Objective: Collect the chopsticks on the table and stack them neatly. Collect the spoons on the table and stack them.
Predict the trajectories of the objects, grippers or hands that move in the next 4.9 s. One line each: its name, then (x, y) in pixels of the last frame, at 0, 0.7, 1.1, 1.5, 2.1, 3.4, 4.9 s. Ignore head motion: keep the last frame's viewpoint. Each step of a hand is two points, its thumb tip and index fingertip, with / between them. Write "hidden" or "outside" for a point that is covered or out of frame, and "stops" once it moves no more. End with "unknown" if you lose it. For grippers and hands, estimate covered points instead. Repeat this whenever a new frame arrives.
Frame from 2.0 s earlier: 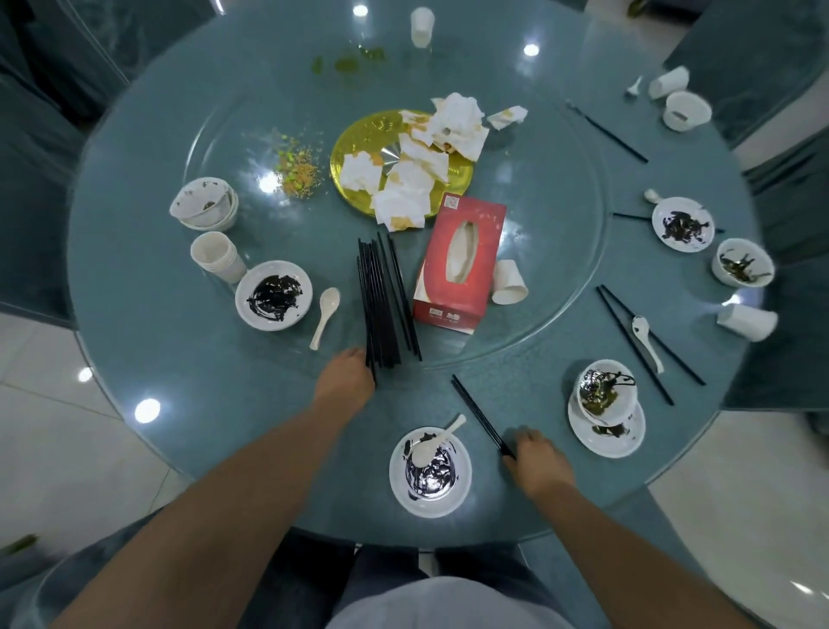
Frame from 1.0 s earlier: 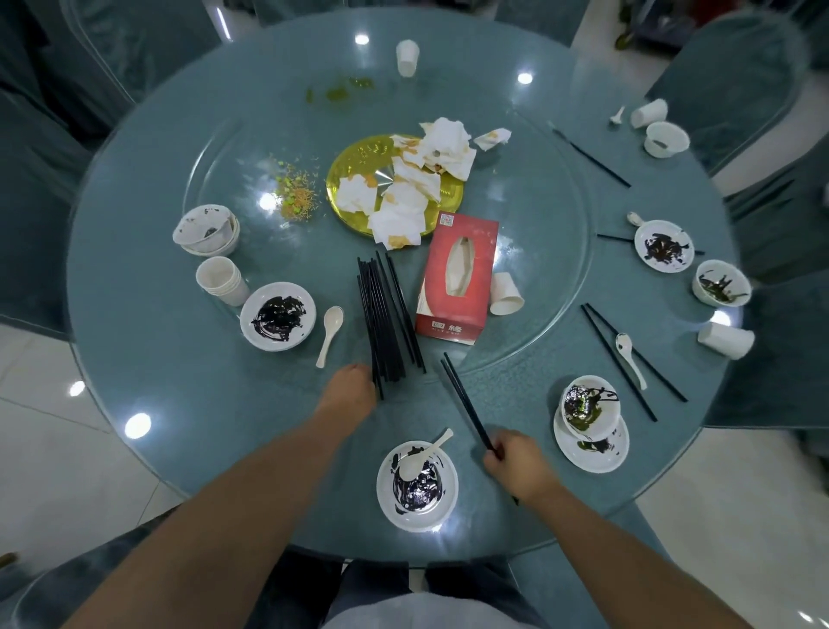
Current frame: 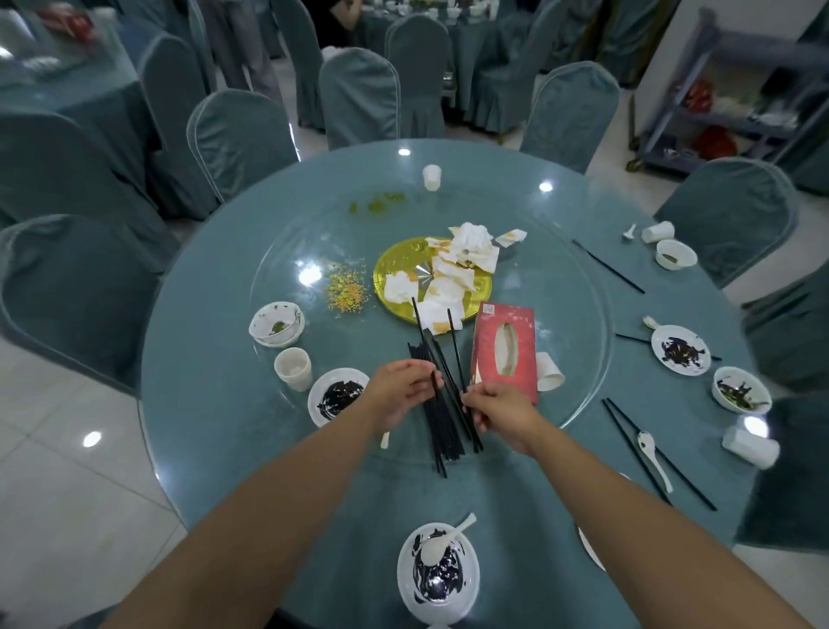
pair of black chopsticks: (447, 376) (442, 390) (450, 378) (452, 382) (463, 388) hidden hidden
white ceramic spoon: (444, 541) (444, 541) (444, 541) (444, 541) (442, 542) (409, 412) (409, 411)
small white plate with dark sauce: (438, 573) (438, 573) (438, 573) (438, 573) (438, 573) (438, 573) (390, 471)
left hand: (433, 372)/(435, 372) (433, 397)/(424, 392) (415, 439)/(421, 442) (423, 481)/(430, 451) (416, 499)/(430, 465) (350, 523)/(358, 504) (347, 485)/(348, 482)
right hand: (463, 399)/(463, 403) (437, 421)/(444, 420) (468, 421)/(470, 424) (467, 423)/(466, 419) (471, 521)/(457, 508) (408, 435)/(412, 441) (442, 464)/(447, 487)

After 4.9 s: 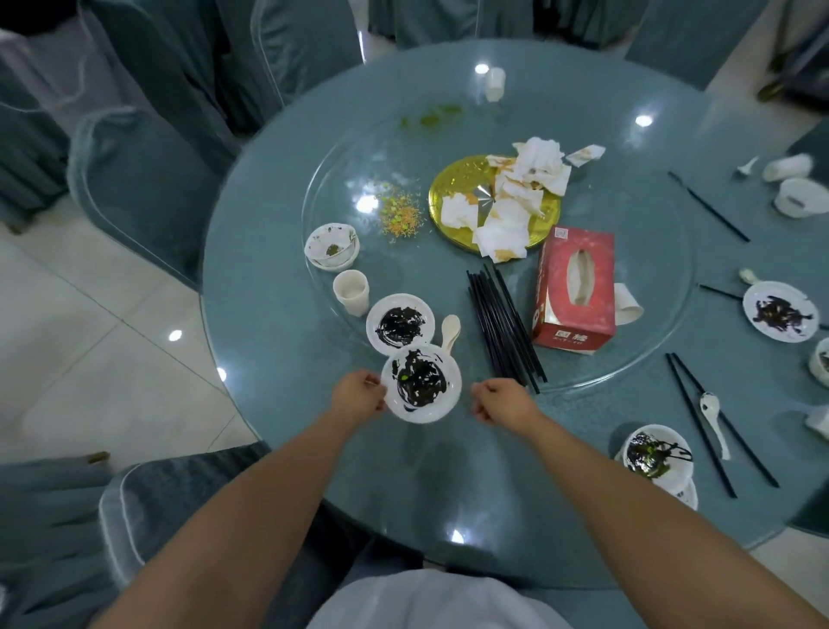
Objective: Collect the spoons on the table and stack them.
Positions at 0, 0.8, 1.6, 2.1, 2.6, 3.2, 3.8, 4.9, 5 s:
small white plate with dark sauce: (421, 383) (400, 325) (541, 354) stops
white cup: (627, 305) (627, 305) (627, 305) (627, 305) (577, 314) (632, 319) (490, 288) (419, 326) (426, 327)
stack of white cups: (351, 292) (351, 292) (351, 292) (351, 292) (351, 292) (351, 292) (351, 292) (351, 292) (425, 340)
left hand: (379, 392)/(380, 390) (423, 345)/(425, 355) (519, 389)/(531, 378) (529, 403)/(540, 388) (493, 404)/(507, 387) (531, 402)/(541, 400) (425, 373)/(426, 374) (376, 377)/(385, 362) (387, 380)/(396, 358)
right hand: (475, 387)/(477, 410) (550, 399)/(553, 403) (593, 402)/(579, 377) (622, 347)/(619, 347) (592, 331)/(591, 336) (652, 328)/(655, 333) (512, 292)/(512, 293) (434, 319)/(441, 320) (422, 330)/(438, 318)

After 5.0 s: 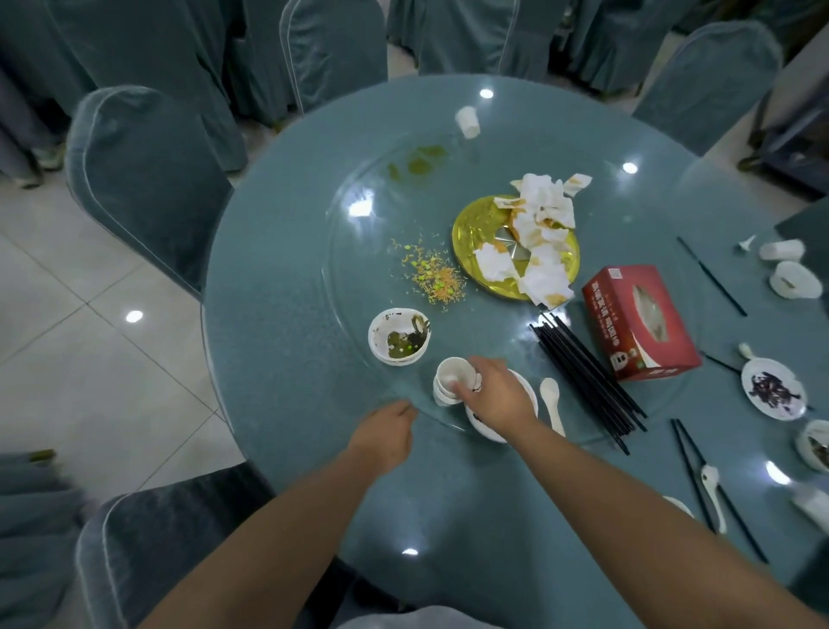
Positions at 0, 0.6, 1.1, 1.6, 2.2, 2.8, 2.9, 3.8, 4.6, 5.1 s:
white cup: (455, 377) (490, 389) (506, 413) (516, 416) (525, 407) stops
stack of white cups: (449, 388) (483, 393) (500, 417) (512, 419) (522, 410) stops
white bowl with leftovers: (682, 525) (682, 525) (682, 525) (682, 525) (682, 525) (670, 533) (666, 531) (589, 371) (463, 379) (460, 377)
left hand: (407, 427)/(415, 402) (443, 427)/(445, 391) (497, 438)/(496, 404) (508, 443)/(495, 393) (520, 472)/(521, 471) (564, 516)/(582, 496) (560, 515)/(579, 497) (485, 416)/(497, 397) (456, 401)/(452, 366) (577, 404)/(572, 398)
right hand: (453, 382)/(467, 368) (474, 404)/(493, 376) (498, 426)/(507, 394) (513, 434)/(519, 391) (595, 450)/(598, 460) (701, 581)/(694, 588) (692, 571)/(686, 576) (620, 409)/(616, 411) (547, 405)/(544, 411) (707, 502)/(707, 524)

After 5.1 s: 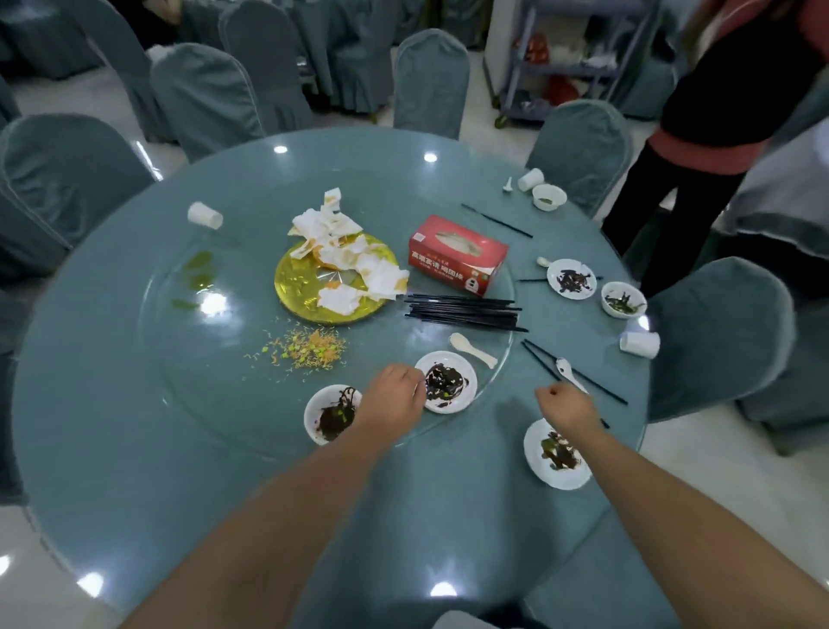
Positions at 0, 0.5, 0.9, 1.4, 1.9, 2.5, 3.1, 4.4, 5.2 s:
small white plate with green scraps: (558, 453) (560, 452) (548, 451) (473, 392) (445, 382) stops
left hand: (420, 381)/(418, 378) (491, 448)/(476, 462) (476, 466)/(467, 476) (440, 460)/(439, 446) (447, 465)/(450, 455) (655, 546)/(651, 537) outside outside outside
right hand: (544, 394)/(551, 410) (599, 453)/(600, 463) (585, 468)/(580, 474) (507, 401)/(507, 400) (510, 418)/(505, 427) (783, 572)/(771, 586) outside outside outside

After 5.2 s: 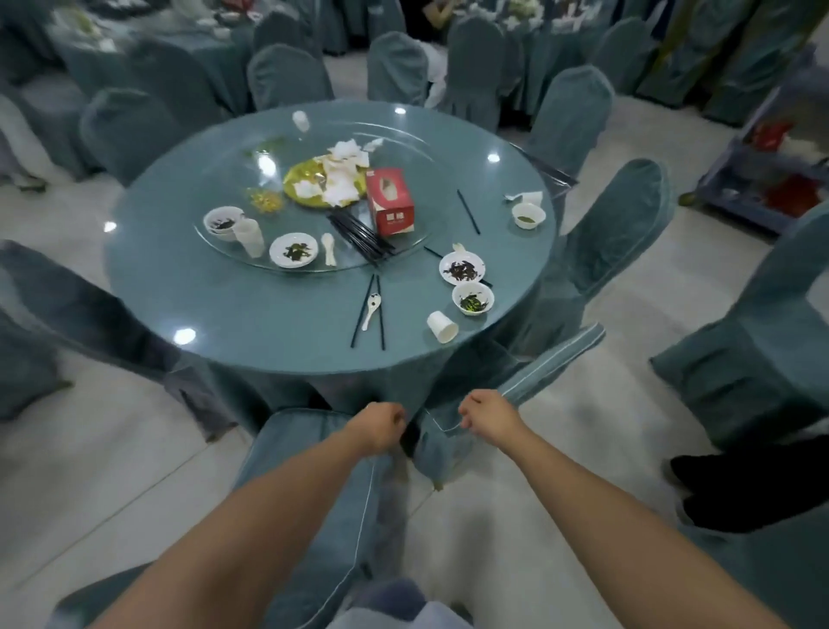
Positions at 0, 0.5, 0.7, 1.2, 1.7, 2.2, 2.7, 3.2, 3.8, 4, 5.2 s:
white spoon with dark stains: (372, 309) (372, 309) (372, 309) (372, 309) (369, 308) (353, 268) (327, 241) (327, 247) (330, 247) stops
left hand: (397, 418)/(397, 428) (360, 352)/(365, 356) (344, 320)/(348, 325) (328, 316)/(329, 322) (324, 317)/(325, 324) (314, 288)/(316, 294) (294, 292)/(300, 290) (317, 261)/(325, 262) (324, 255)/(334, 253) (327, 254)/(336, 253) (333, 257)/(332, 253)
right hand: (469, 410)/(460, 419) (418, 329)/(412, 338) (401, 303)/(398, 312) (373, 302)/(375, 308) (371, 313)/(374, 321) (357, 272)/(362, 280) (330, 246)/(332, 246) (329, 246)/(335, 250) (339, 254)/(338, 259) stops

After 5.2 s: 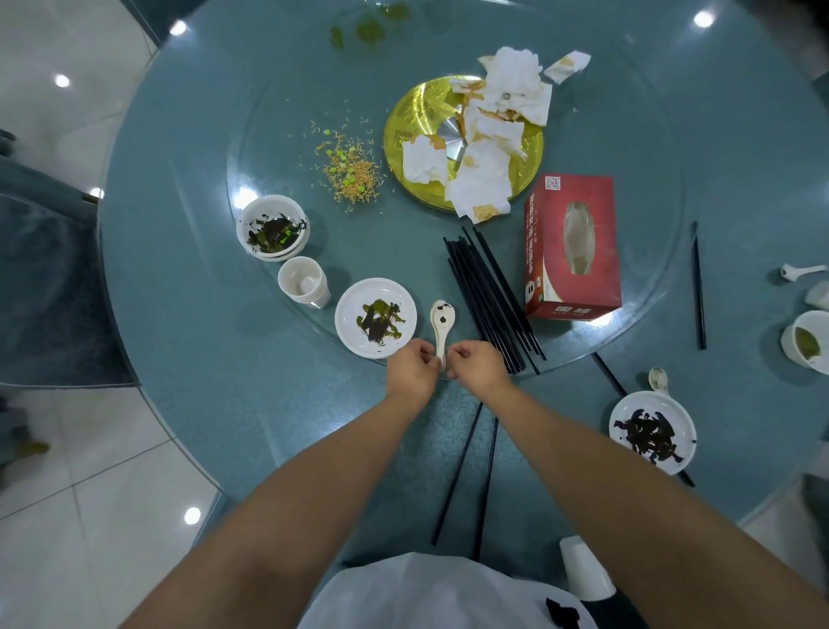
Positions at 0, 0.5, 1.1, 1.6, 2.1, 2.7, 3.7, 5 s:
black chopstick: (459, 469) (459, 469) (459, 469) (460, 466) (458, 462) (473, 428) (480, 305) (480, 305)
black chopstick: (488, 482) (488, 482) (488, 482) (489, 481) (491, 487) (528, 440) (501, 334) (511, 319)
left hand: (435, 361)/(436, 355) (439, 361)/(438, 361) (424, 372)/(423, 390) (449, 467)/(436, 476) (456, 481)/(450, 472) (472, 456)/(462, 465) (472, 355)/(479, 357) (481, 391)/(488, 392)
right hand: (453, 356)/(444, 363) (447, 347)/(432, 348) (471, 374)/(474, 384) (494, 473)/(505, 495) (493, 497)/(499, 516) (529, 452)/(537, 464) (497, 353)/(505, 357) (583, 396)/(587, 402)

